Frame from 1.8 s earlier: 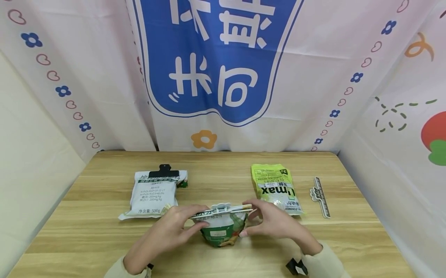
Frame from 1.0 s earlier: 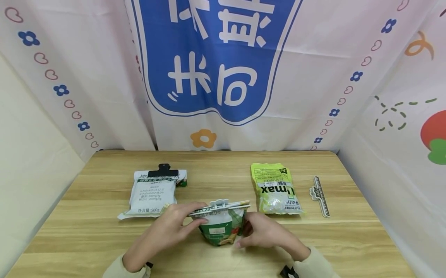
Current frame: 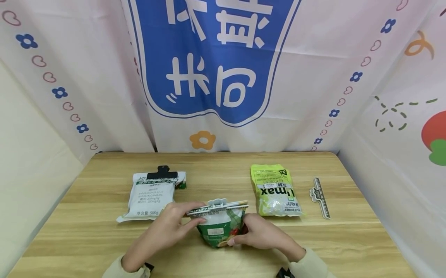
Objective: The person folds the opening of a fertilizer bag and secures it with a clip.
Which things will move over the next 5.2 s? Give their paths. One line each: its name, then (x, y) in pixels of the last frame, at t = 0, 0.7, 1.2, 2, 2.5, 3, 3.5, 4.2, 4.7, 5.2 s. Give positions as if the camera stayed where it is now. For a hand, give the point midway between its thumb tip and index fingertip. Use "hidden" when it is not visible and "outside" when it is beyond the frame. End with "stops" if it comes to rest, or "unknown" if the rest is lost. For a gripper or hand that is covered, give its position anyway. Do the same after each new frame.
green fertilizer bag with clip: (220, 224) (219, 223) (219, 219) (220, 207) (219, 196) (220, 191) stops
left hand: (201, 213) (201, 210) (201, 204) (200, 184) (200, 173) stops
right hand: (221, 235) (224, 236) (224, 235) (226, 224) (224, 212) (226, 205) (223, 204) (222, 200) stops

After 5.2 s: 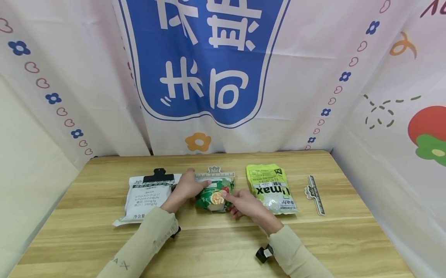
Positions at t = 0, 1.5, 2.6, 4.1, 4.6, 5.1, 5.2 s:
left hand: (195, 174) (232, 166) (247, 173) (250, 180) (248, 175) (242, 173) (241, 173)
right hand: (218, 198) (270, 176) (276, 198) (278, 198) (278, 193) (273, 194) (271, 196)

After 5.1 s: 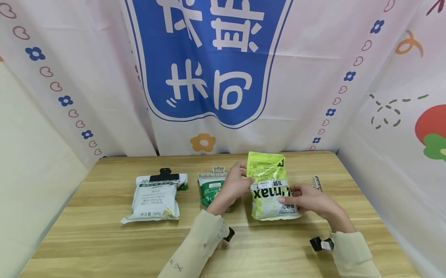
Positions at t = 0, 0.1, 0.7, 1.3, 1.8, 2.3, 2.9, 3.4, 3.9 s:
yellow-green Umax fertilizer bag: (270, 188) (269, 188) (257, 193) (240, 204) (231, 211) (231, 217) (231, 217) (228, 214) (227, 213)
left hand: (246, 173) (245, 173) (231, 176) (218, 189) (207, 203) (208, 210) (216, 209) (201, 212) (205, 211)
right hand: (277, 193) (274, 195) (262, 203) (242, 215) (237, 220) (235, 224) (235, 212) (235, 208) (240, 208)

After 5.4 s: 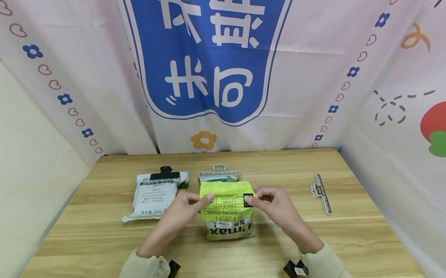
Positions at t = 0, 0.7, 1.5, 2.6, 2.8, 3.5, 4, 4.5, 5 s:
yellow-green Umax fertilizer bag: (228, 211) (228, 211) (228, 214) (229, 221) stops
left hand: (197, 204) (201, 204) (211, 194) (219, 211) (217, 211) (211, 209) (207, 207) stops
right hand: (241, 202) (242, 198) (238, 204) (235, 210) (237, 208) (240, 207) (242, 205) (242, 203) (259, 193)

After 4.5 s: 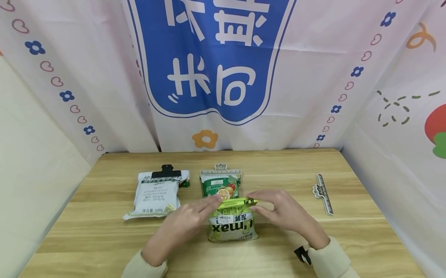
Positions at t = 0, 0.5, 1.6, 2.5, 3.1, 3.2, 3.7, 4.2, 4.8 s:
left hand: (207, 205) (207, 204) (208, 210) (207, 215) stops
right hand: (243, 202) (261, 192) (297, 182) (306, 186) (305, 188) (306, 189) (309, 191) (315, 191) (322, 189)

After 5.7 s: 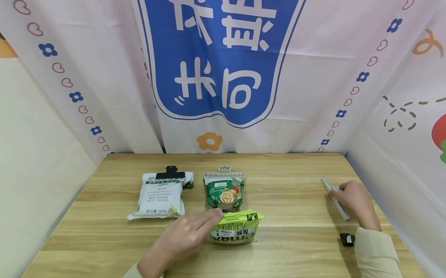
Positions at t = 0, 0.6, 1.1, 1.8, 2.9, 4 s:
long piano-pattern clip: (335, 198) (333, 194) (323, 185) (304, 181) (285, 184) (264, 212)
right hand: (329, 195) (326, 193) (315, 184) (297, 181) (280, 188) (260, 218)

